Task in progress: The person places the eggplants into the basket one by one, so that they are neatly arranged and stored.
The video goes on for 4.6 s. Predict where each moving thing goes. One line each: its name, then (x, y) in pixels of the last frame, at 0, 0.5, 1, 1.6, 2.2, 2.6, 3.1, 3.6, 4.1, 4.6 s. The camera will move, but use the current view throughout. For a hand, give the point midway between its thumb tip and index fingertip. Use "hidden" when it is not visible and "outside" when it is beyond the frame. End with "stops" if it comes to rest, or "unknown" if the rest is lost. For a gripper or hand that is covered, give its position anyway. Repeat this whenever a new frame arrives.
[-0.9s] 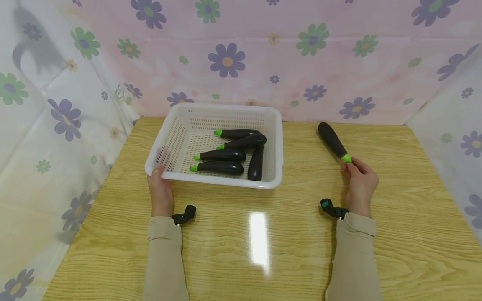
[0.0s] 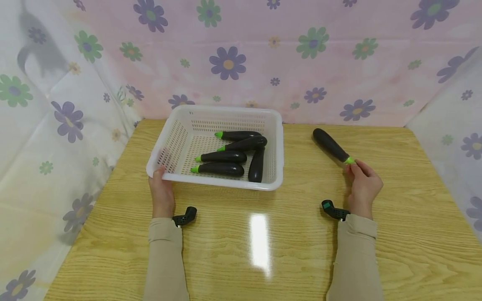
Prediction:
dark purple eggplant with green stem: (332, 146) (330, 146) (329, 136) (307, 131) (285, 131) (269, 134) (257, 140) (240, 140) (220, 149) (217, 154)
right hand: (360, 161) (365, 156) (368, 149) (350, 142) (325, 141) (306, 144) (290, 146) (271, 145) (244, 149) (237, 153)

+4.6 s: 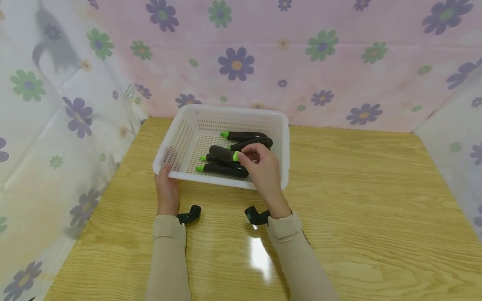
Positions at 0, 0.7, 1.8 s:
dark purple eggplant with green stem: (223, 154) (211, 161) (196, 151)
right hand: (244, 154) (228, 166) (219, 173)

